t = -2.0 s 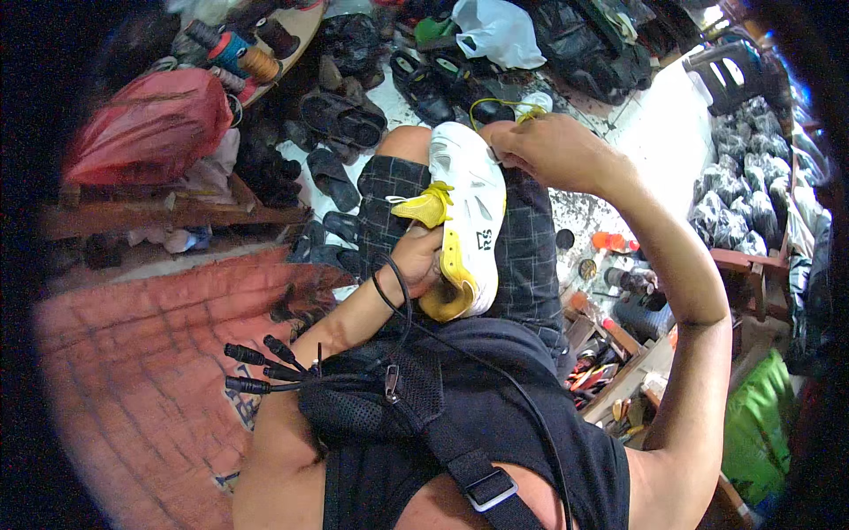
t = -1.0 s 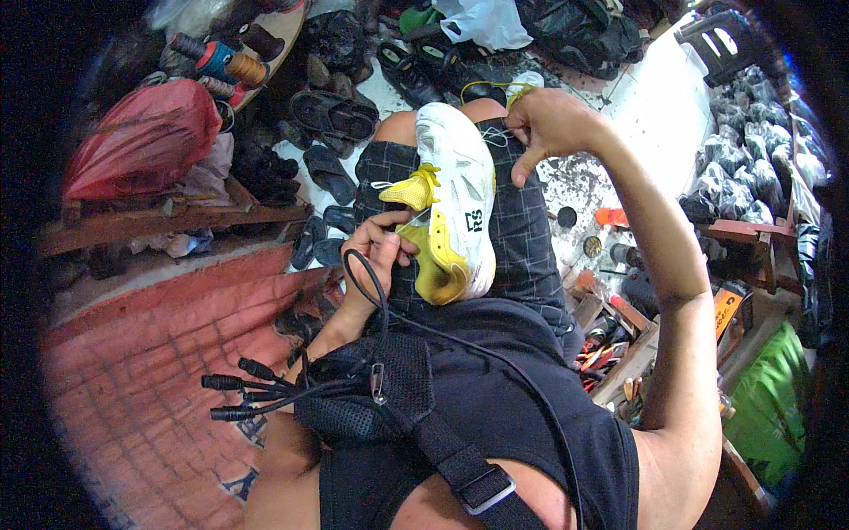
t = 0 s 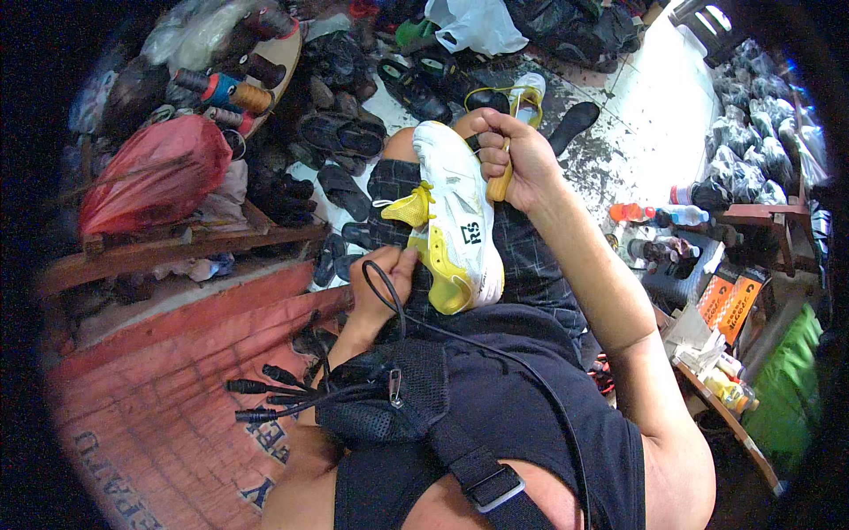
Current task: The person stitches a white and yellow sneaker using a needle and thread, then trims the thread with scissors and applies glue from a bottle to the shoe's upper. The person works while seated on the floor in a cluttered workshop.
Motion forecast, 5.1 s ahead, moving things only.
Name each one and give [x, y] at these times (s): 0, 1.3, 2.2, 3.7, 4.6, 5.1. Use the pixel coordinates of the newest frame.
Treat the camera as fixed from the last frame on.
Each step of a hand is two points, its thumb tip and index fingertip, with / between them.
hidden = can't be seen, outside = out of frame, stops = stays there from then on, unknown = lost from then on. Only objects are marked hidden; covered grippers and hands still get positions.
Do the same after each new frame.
yellow-handled stitching awl: [499, 180] [500, 176] [482, 156] [513, 141] [549, 165] [568, 179]
white stitching thread: [414, 246] [379, 242] hidden [495, 148] [504, 138] [506, 139]
left hand: [411, 255]/[395, 272] [310, 281]/[319, 274] [452, 209]/[472, 201] [394, 257]/[391, 261] [408, 247]/[402, 251] [379, 251]/[381, 257]
right hand: [489, 112]/[484, 125] [513, 185]/[491, 164] [506, 152]/[488, 153] [524, 186]/[540, 143] [507, 221]/[517, 171] [586, 139]/[540, 143]

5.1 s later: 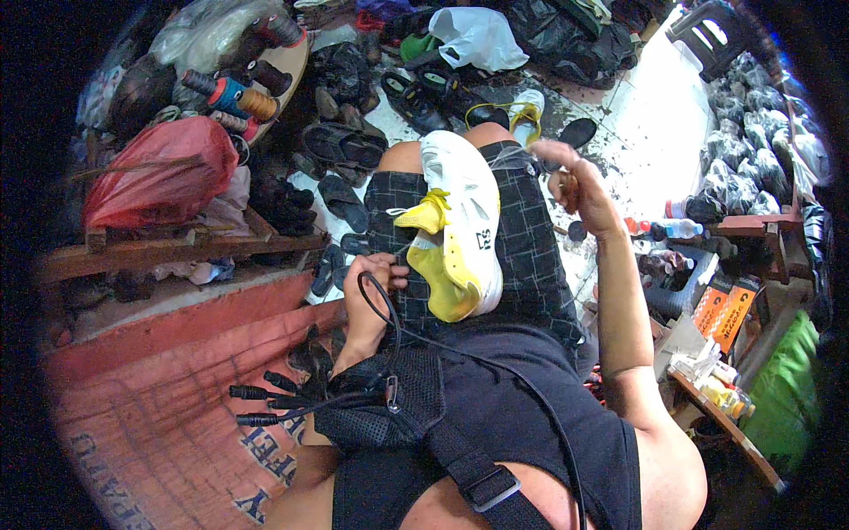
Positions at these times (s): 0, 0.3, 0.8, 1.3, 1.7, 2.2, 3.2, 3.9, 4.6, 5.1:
yellow-handled stitching awl: [569, 192] [560, 197] [542, 207] [512, 207] [542, 207] [512, 202] [496, 180] [489, 179] [493, 171] [544, 169]
white stitching thread: [511, 154] [389, 245] [400, 261] [389, 259] [392, 255] [387, 258] hidden hidden hidden [517, 166]
left hand: [383, 260]/[385, 266] [351, 254]/[359, 259] [385, 278]/[377, 285] [348, 291]/[349, 297] [321, 262]/[319, 263] [318, 286]/[333, 268] [459, 230]/[472, 214] [453, 226]/[476, 216] [459, 229]/[473, 215] [450, 233]/[463, 222]
right hand: [587, 154]/[542, 158] [600, 167]/[623, 158] [532, 155]/[515, 158] [518, 144]/[499, 152] [541, 192]/[531, 175] [518, 213]/[501, 193] [520, 178]/[498, 174] [503, 183]/[499, 179] [496, 180]/[497, 174] [533, 213]/[576, 178]

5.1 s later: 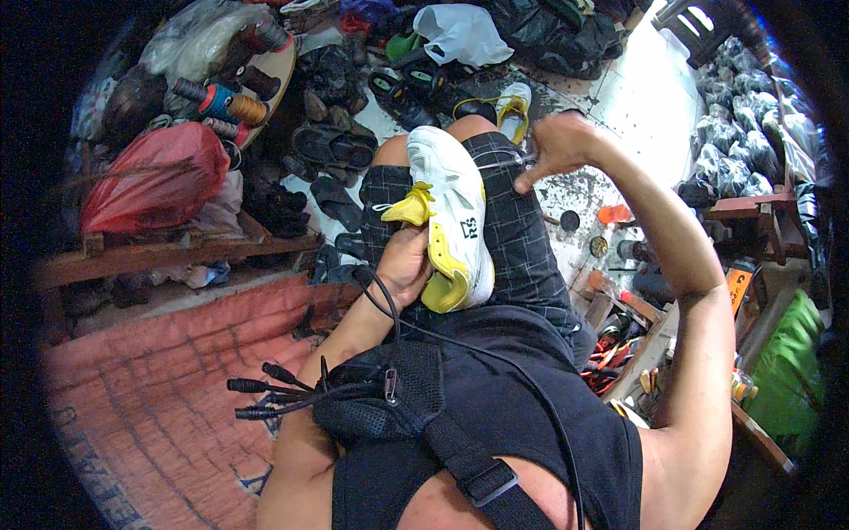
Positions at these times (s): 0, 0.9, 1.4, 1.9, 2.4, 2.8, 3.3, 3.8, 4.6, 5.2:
yellow-handled stitching awl: [528, 156] [545, 144] [539, 224] [522, 218] [504, 213] [491, 210] [552, 189] [501, 198] [481, 176] [476, 170]
white stitching thread: [501, 155] [386, 233] [501, 201] [493, 184] [485, 161] [385, 251] [374, 243] [413, 243] hidden hidden
left hand: [438, 224]/[450, 213] [354, 239]/[356, 246] [408, 239]/[403, 247] [381, 237]/[379, 242] [409, 246]/[397, 236] [365, 273]/[352, 291] [297, 291]/[299, 293] [426, 262]/[433, 254] [430, 205]/[459, 195] [435, 204]/[459, 191]
right hand: [518, 200]/[562, 164] [513, 149]/[511, 121] [527, 231]/[530, 219] [496, 218]/[506, 179] [500, 195]/[502, 163] [494, 141]/[480, 160] [553, 149]/[543, 151] [507, 205]/[493, 188] [504, 174]/[492, 175] [483, 176]/[487, 171]

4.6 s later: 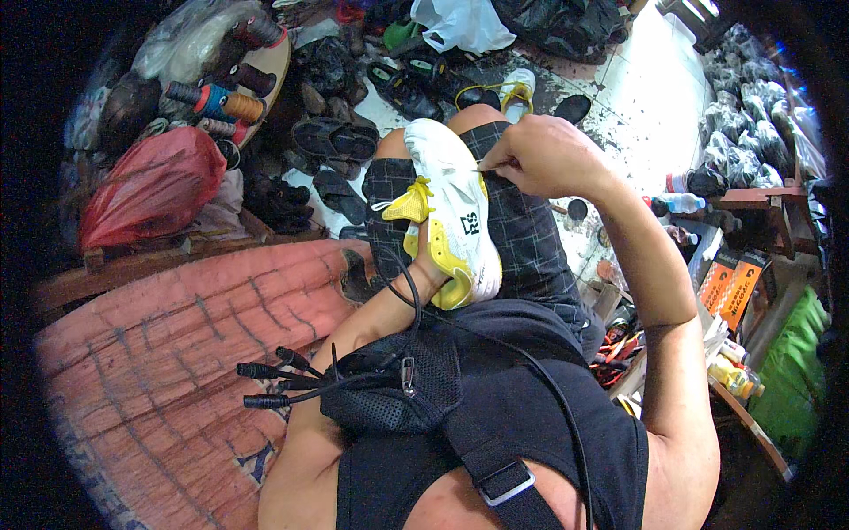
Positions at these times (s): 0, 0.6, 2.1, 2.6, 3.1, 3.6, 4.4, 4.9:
yellow-handled stitching awl: [484, 170] [479, 164] [564, 157] [540, 208] hidden hidden [499, 197] [487, 182]
white stitching thread: hidden hidden [507, 152] [499, 158] [414, 248] [376, 260] hidden hidden
left hand: [433, 199]/[462, 188] [437, 197]/[463, 183] [393, 240]/[387, 255] [381, 242]/[377, 244] [415, 254]/[402, 270] [339, 301]/[341, 306] [441, 249]/[448, 238] [427, 203]/[459, 191]
right hand: [508, 168]/[495, 168] [486, 170]/[490, 164] [593, 153]/[525, 141] [534, 149]/[519, 157] [459, 183]/[493, 187] [477, 172]/[503, 180] [505, 206]/[489, 187] [512, 185]/[495, 183]

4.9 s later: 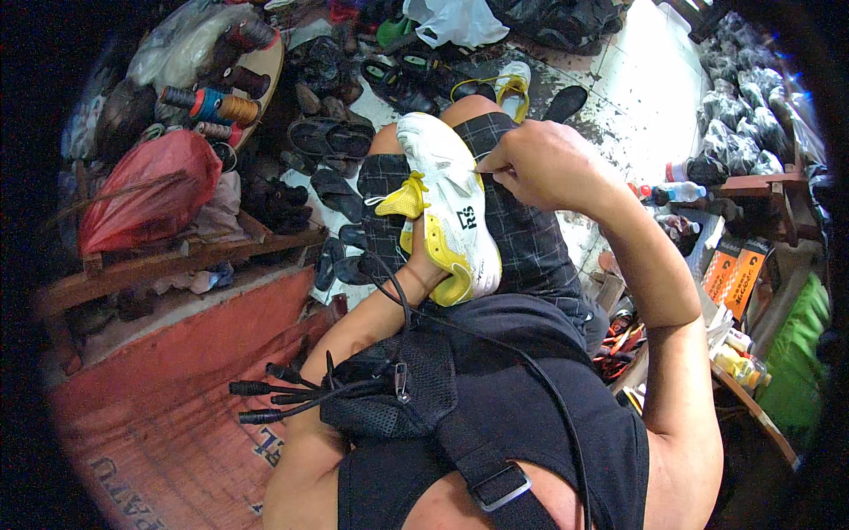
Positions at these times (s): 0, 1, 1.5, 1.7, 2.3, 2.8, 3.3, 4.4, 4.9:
yellow-handled stitching awl: [483, 172] hidden hidden [482, 170] [507, 144] [499, 176] [489, 210] [510, 190] [492, 192]
white stitching thread: hidden hidden hidden hidden [492, 156] [508, 162] [391, 262] [374, 254] hidden
left hand: [424, 196]/[457, 184] [427, 193]/[454, 180] [446, 200]/[458, 185] [446, 216]/[455, 204] [401, 246]/[394, 259] [346, 244]/[349, 248] [375, 286]/[370, 297] [321, 308]/[322, 306] [443, 241]/[452, 227]
right hand: [508, 174]/[491, 173] [484, 175]/[487, 166] [492, 166]/[488, 152] [484, 171]/[500, 160] [519, 204]/[541, 154] [498, 188]/[494, 169] [497, 136]/[492, 156] [516, 195]/[502, 173] [505, 201]/[487, 181]

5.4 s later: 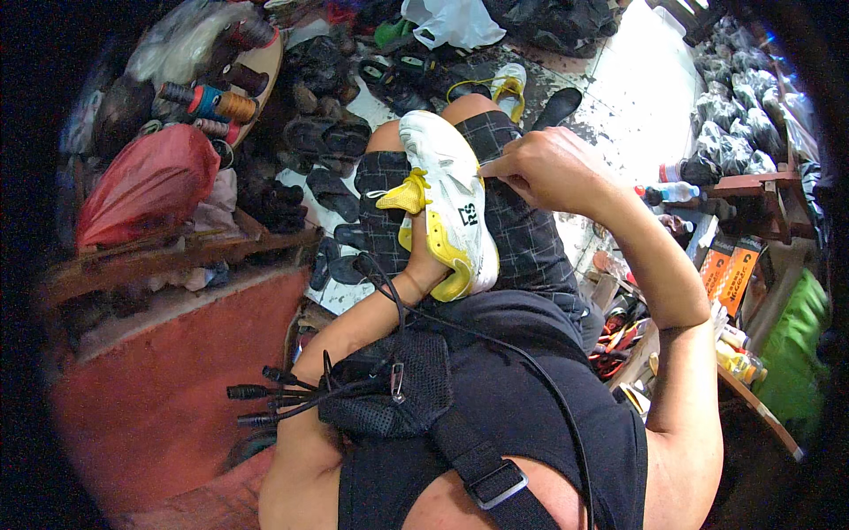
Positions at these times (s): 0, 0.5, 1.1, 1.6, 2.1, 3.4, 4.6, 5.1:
yellow-handled stitching awl: [484, 175] [480, 175] hidden hidden [540, 178] [486, 218] [492, 195] [477, 181]
white stitching thread: hidden hidden hidden hidden [505, 178] [388, 266] hidden hidden
left hand: [455, 210]/[460, 192] [429, 196]/[458, 184] [427, 191]/[453, 178] [454, 216]/[464, 206] [412, 237]/[413, 241] [356, 305]/[353, 318] [436, 203]/[452, 189] [434, 200]/[455, 186]
right hand: [515, 179]/[488, 174] [508, 176]/[495, 177] [489, 178]/[481, 170] [487, 167]/[487, 155] [531, 219]/[565, 182] [478, 145]/[477, 167] [507, 203]/[485, 185] [506, 180]/[485, 181]

